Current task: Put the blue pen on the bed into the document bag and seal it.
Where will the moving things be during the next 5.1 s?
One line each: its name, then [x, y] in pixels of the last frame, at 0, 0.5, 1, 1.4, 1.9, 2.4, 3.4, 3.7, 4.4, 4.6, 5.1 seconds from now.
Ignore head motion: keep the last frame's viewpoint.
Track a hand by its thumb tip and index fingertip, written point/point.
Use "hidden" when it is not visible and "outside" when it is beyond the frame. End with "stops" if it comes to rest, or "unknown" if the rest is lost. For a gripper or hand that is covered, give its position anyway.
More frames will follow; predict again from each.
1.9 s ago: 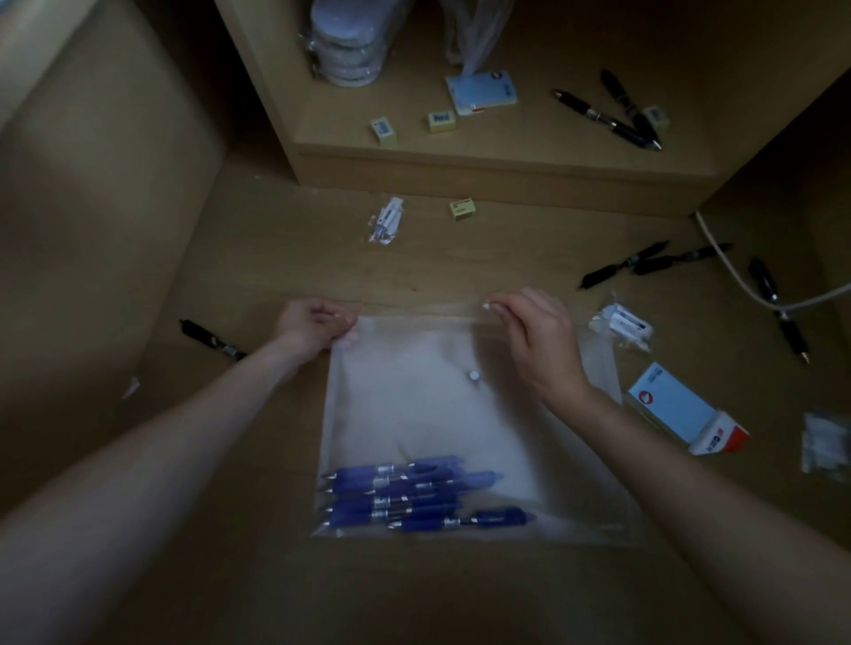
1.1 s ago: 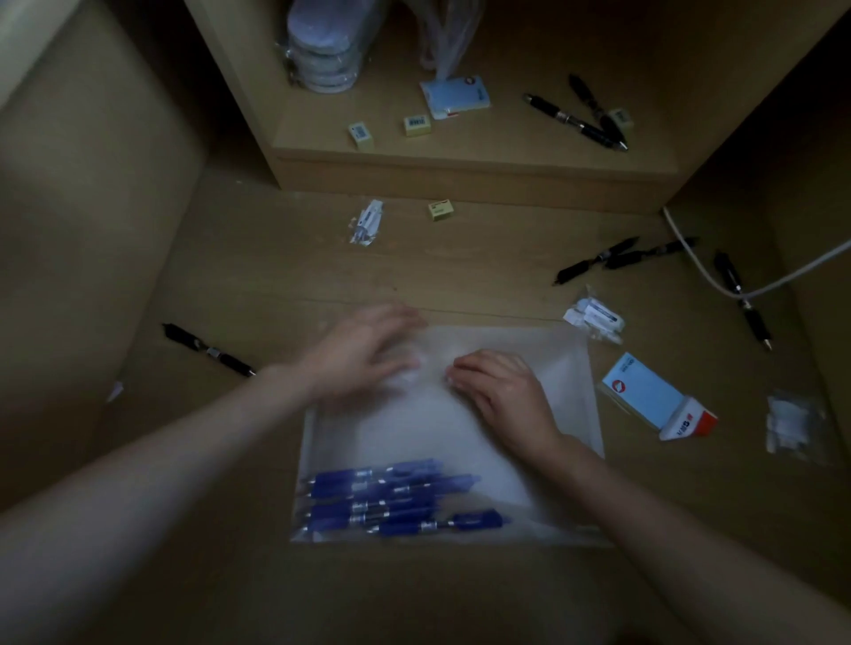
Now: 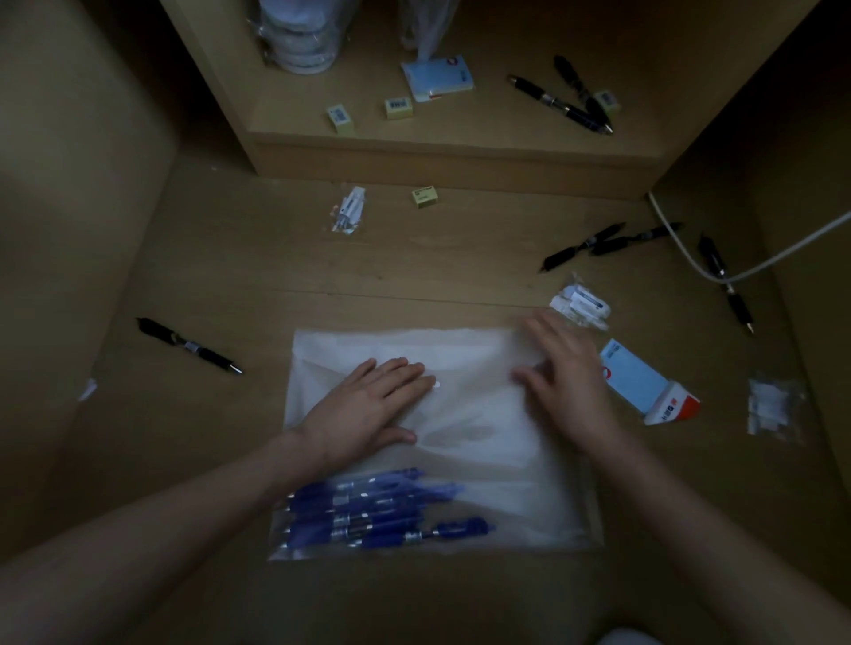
left hand: [420, 428]/[431, 369] [415, 434]/[434, 380] [424, 437]/[438, 380] [422, 438]/[430, 392] [412, 444]/[413, 405] [432, 402]/[427, 384] [411, 392]/[417, 390] [406, 429]/[421, 389] [397, 416]/[412, 374] [310, 385]/[302, 341] [291, 485]/[267, 442]
right hand: [514, 365]/[525, 315] [547, 381]/[540, 356] [520, 384]/[527, 337] [520, 384]/[526, 336] [518, 385]/[525, 337] [516, 384]/[525, 338] [516, 384]/[525, 338] [503, 383]/[511, 332] [438, 417]/[424, 380] [521, 404]/[517, 362] [547, 460]/[574, 432]

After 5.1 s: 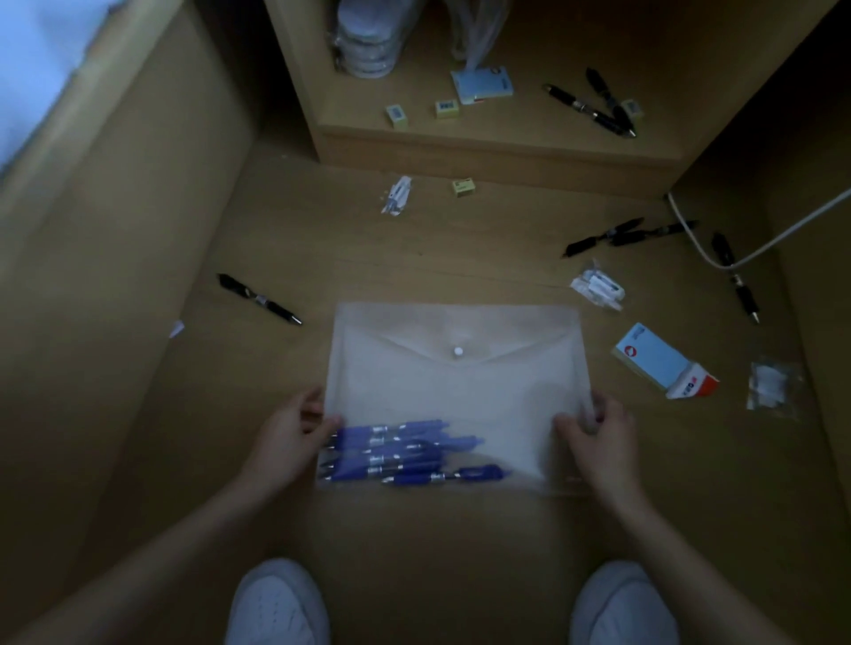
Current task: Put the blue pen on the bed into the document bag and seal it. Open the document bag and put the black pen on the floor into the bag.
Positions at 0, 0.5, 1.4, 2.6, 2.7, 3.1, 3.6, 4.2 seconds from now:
translucent document bag with blue pens: [459, 396] [465, 284] [344, 288] hidden hidden hidden hidden hidden
left hand: [339, 416]/[319, 383] [327, 348]/[331, 346] [232, 388]/[232, 390] unknown
right hand: [560, 417]/[586, 397] [612, 275]/[610, 269] [458, 227]/[456, 220] unknown

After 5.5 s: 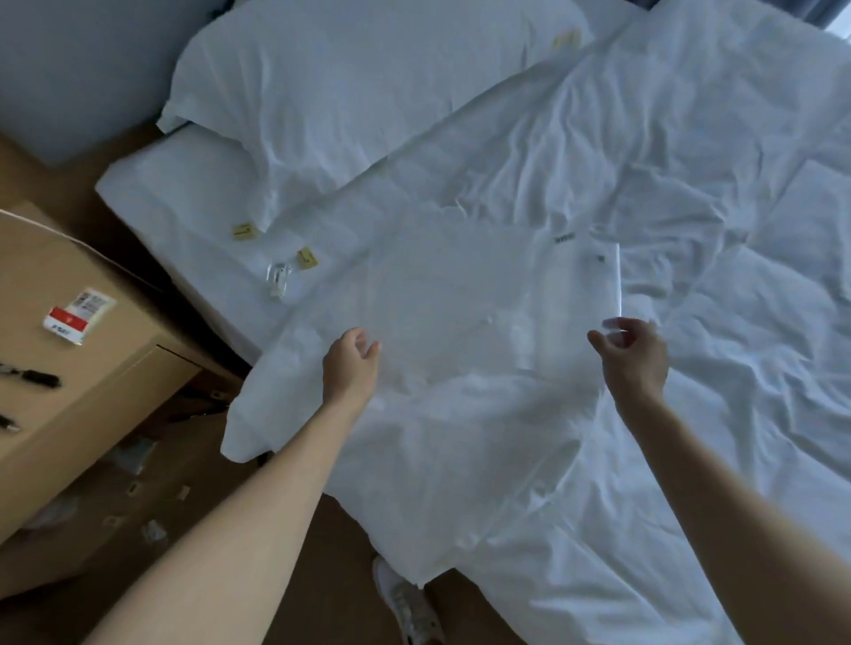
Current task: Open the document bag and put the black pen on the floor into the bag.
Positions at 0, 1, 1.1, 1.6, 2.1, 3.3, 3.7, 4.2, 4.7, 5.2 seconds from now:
clear snap-button document bag: [489, 309] [219, 360] [144, 405] [14, 634] [175, 601] [261, 587] stops
left hand: [375, 343]/[360, 332] [118, 479]/[112, 480] [52, 544]/[38, 548] outside outside [216, 624]/[218, 619] [253, 605]/[244, 574] [256, 595]/[243, 574] stops
right hand: [594, 335]/[602, 326] [358, 318]/[341, 321] [286, 337]/[270, 343] [126, 505]/[125, 512] [244, 529]/[246, 526] [275, 499]/[271, 493] [241, 511]/[227, 499] [267, 558]/[267, 538] [265, 553]/[265, 545] [269, 535]/[266, 533]

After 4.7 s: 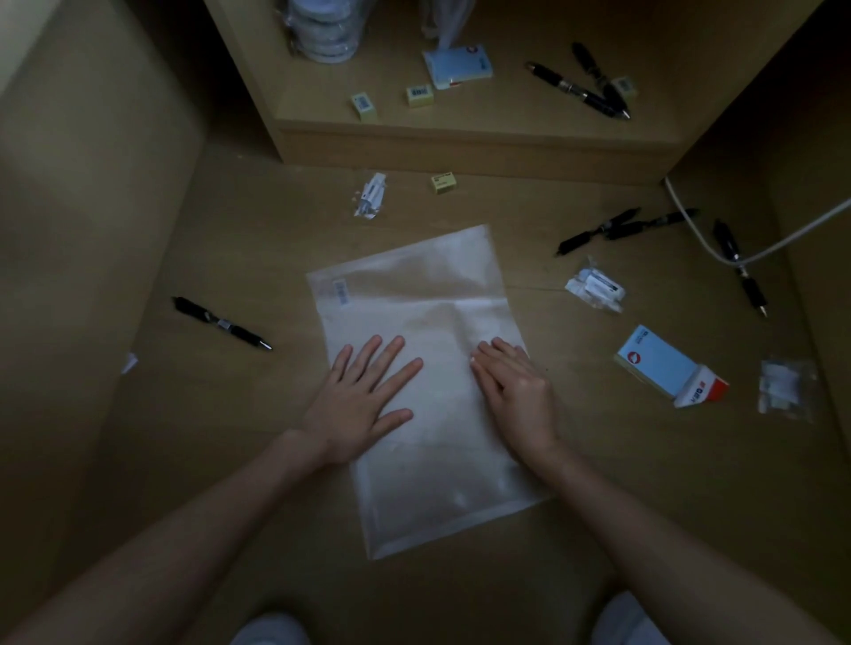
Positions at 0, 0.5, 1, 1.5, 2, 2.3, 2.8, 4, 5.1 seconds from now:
clear snap-button document bag: [425, 386] [431, 392] [448, 384] [450, 392] [448, 389] [447, 390] [451, 389] [444, 390] [450, 376]
left hand: [409, 403]/[412, 358] [411, 404]/[413, 361] [485, 370]/[528, 325] [492, 421]/[524, 367] [500, 419]/[503, 378] [491, 426]/[505, 379] [500, 408]/[509, 375] [467, 378]/[454, 371] [502, 350]/[493, 346]
right hand: [479, 365]/[476, 357] [513, 346]/[507, 341] [584, 334]/[577, 333] [597, 343]/[589, 343] [600, 344]/[594, 342] [598, 345]/[595, 344] [602, 343]/[597, 343] [569, 336]/[571, 325] [570, 316]/[570, 299]

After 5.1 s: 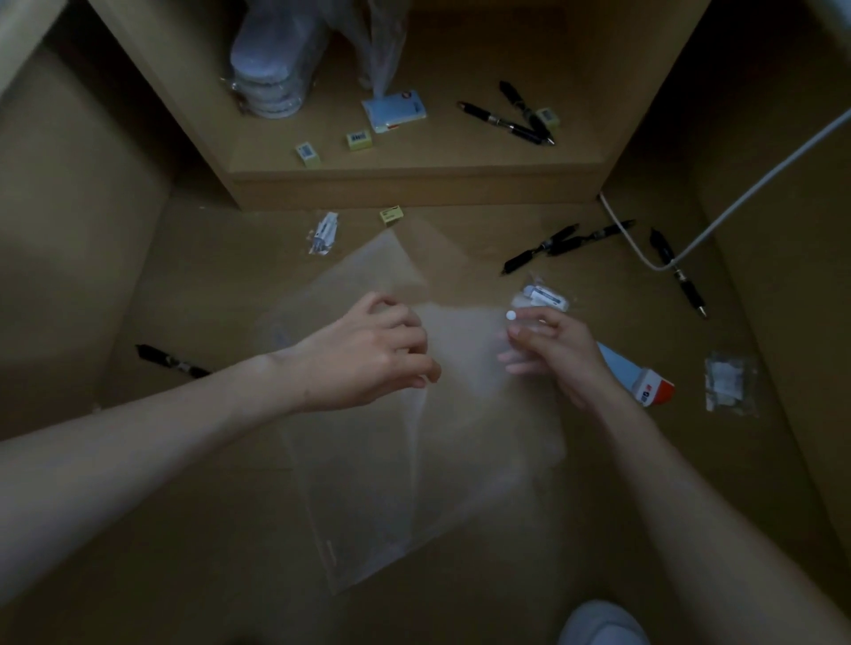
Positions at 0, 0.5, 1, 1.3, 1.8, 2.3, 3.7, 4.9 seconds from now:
clear snap-button document bag: [392, 399] [386, 371] [385, 372] [371, 356] [351, 362] [343, 367] [376, 365] [397, 352]
black pen: [540, 249] [540, 249] [540, 249] [540, 249] [549, 263] [492, 277] [334, 387] [356, 373]
black pen: [592, 237] [592, 237] [592, 237] [592, 237] [592, 237] [592, 237] [579, 265] [366, 364]
left hand: [429, 370]/[427, 366] [410, 342]/[389, 320] [420, 339]/[402, 308] [412, 322]/[403, 287] [387, 328]/[376, 293] [388, 323]/[372, 284] [406, 331]/[388, 302] [428, 315]/[407, 287]
right hand: [509, 332]/[508, 316] [518, 333]/[520, 315] [528, 310]/[532, 286] [548, 260]/[540, 237] [548, 255]/[555, 246] [488, 284]/[503, 255] [577, 267]/[592, 261] [513, 321]/[510, 319]

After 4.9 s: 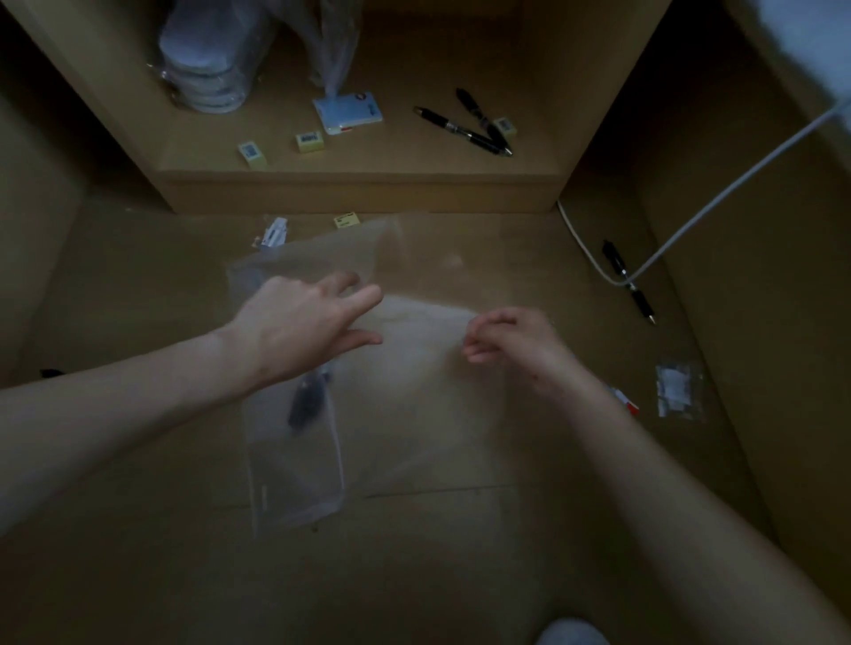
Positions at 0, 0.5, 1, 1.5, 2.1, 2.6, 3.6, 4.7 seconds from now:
clear snap-button document bag: [352, 372] [405, 352] [406, 349] [401, 362] [379, 396] [310, 456] [122, 539] [177, 496]
black pen: [306, 399] [365, 373] [367, 372] [356, 381] [319, 430] [233, 499] hidden [74, 600]
black pen: [315, 396] [442, 360] [455, 354] [424, 386] [316, 475] [172, 580] hidden outside
black pen: [629, 282] [629, 282] [629, 290] [622, 289] [339, 399] [252, 460] hidden [112, 578]
black pen: [53, 374] [53, 374] [53, 374] [53, 374] [53, 374] [53, 374] outside [65, 255]
left hand: [386, 332]/[363, 302] [444, 321]/[419, 290] [449, 315]/[419, 288] [433, 324]/[407, 291] [403, 358]/[380, 324] [302, 410]/[266, 385] [168, 533]/[141, 496] [191, 451]/[152, 426]
right hand: [474, 334]/[472, 332] [647, 329]/[653, 330] [646, 325]/[649, 318] [642, 248]/[670, 236] [371, 359]/[377, 358] [382, 314]/[387, 303] [59, 396]/[28, 396] [145, 271]/[142, 255]

